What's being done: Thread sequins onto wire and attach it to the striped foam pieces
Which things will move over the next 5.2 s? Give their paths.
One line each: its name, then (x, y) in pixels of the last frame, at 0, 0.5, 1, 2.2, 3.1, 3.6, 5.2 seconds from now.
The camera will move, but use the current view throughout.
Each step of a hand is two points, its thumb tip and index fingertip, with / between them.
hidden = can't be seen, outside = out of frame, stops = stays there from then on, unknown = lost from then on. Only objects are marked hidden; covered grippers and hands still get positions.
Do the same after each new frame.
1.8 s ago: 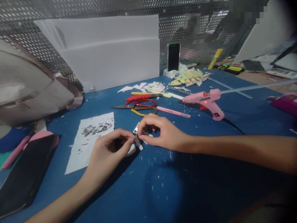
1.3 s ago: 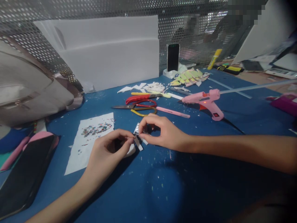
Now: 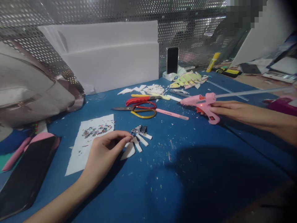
pink hot glue gun: (203, 103) (205, 118) (172, 157) (163, 151) (163, 151) (164, 151) (225, 80)
right hand: (208, 108)/(199, 110) (214, 124)/(201, 113) (189, 148)/(177, 149) (179, 145)/(176, 147) (180, 143)/(180, 146) (181, 144)/(180, 146) (223, 91)/(213, 97)

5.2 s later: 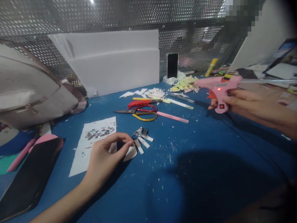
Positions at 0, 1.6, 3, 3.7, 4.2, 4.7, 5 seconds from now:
pink hot glue gun: (220, 87) (217, 100) stops
right hand: (220, 96)/(211, 101) (211, 117)/(201, 116) (215, 100)/(218, 98) (183, 92)/(184, 93) (185, 95)/(185, 97) (183, 100)/(185, 99) (181, 100)/(183, 100)

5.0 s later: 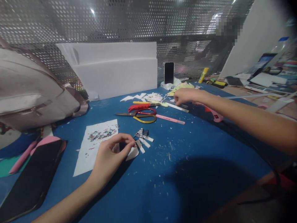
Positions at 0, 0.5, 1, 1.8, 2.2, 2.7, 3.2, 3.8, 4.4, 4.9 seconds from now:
translucent glue stick: (179, 103) (166, 98) (179, 129) (185, 149) stops
right hand: (178, 104)/(179, 103) (167, 102)/(167, 103) (176, 135)/(171, 131) (173, 134)/(174, 138) (174, 133)/(174, 137) (172, 133)/(175, 137) (174, 134)/(176, 138) (179, 131)/(177, 133) (185, 97)/(183, 100) (178, 102)/(179, 98)

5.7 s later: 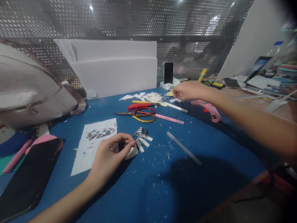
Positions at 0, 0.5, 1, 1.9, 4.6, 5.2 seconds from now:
right hand: (181, 97)/(176, 98) (181, 86)/(177, 89) (180, 116)/(178, 116) (182, 112)/(179, 112) unknown

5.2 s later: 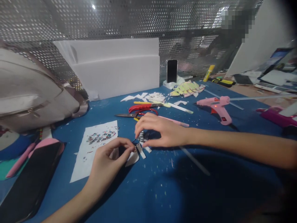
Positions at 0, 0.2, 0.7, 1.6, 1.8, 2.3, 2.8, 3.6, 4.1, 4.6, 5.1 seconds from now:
left hand: (131, 146)/(133, 149) (132, 146)/(133, 149) (131, 148)/(132, 150) (130, 147)/(131, 150) (130, 147)/(132, 150) (130, 148)/(131, 150) (131, 146)/(132, 149) (132, 145)/(132, 142) (133, 147)/(135, 148) stops
right hand: (144, 147)/(140, 140) (137, 153)/(135, 144) (138, 149)/(138, 147) (138, 147)/(138, 145) (138, 146)/(138, 145) (137, 146)/(138, 145) (137, 145)/(137, 145) (137, 145)/(136, 145) (140, 143)/(139, 147) (139, 145)/(138, 145) (139, 143)/(138, 144)

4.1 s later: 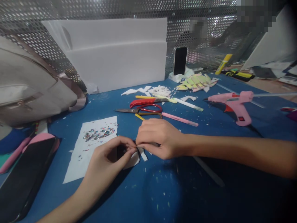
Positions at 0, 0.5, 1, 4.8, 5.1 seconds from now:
left hand: (132, 148)/(134, 150) (130, 147)/(131, 149) (131, 147)/(132, 149) (112, 147)/(115, 143) (119, 143)/(118, 141)
right hand: (140, 145)/(139, 149) (138, 147)/(138, 146) (139, 145)/(137, 146) outside/(36, 140) (6, 144)/(27, 128)

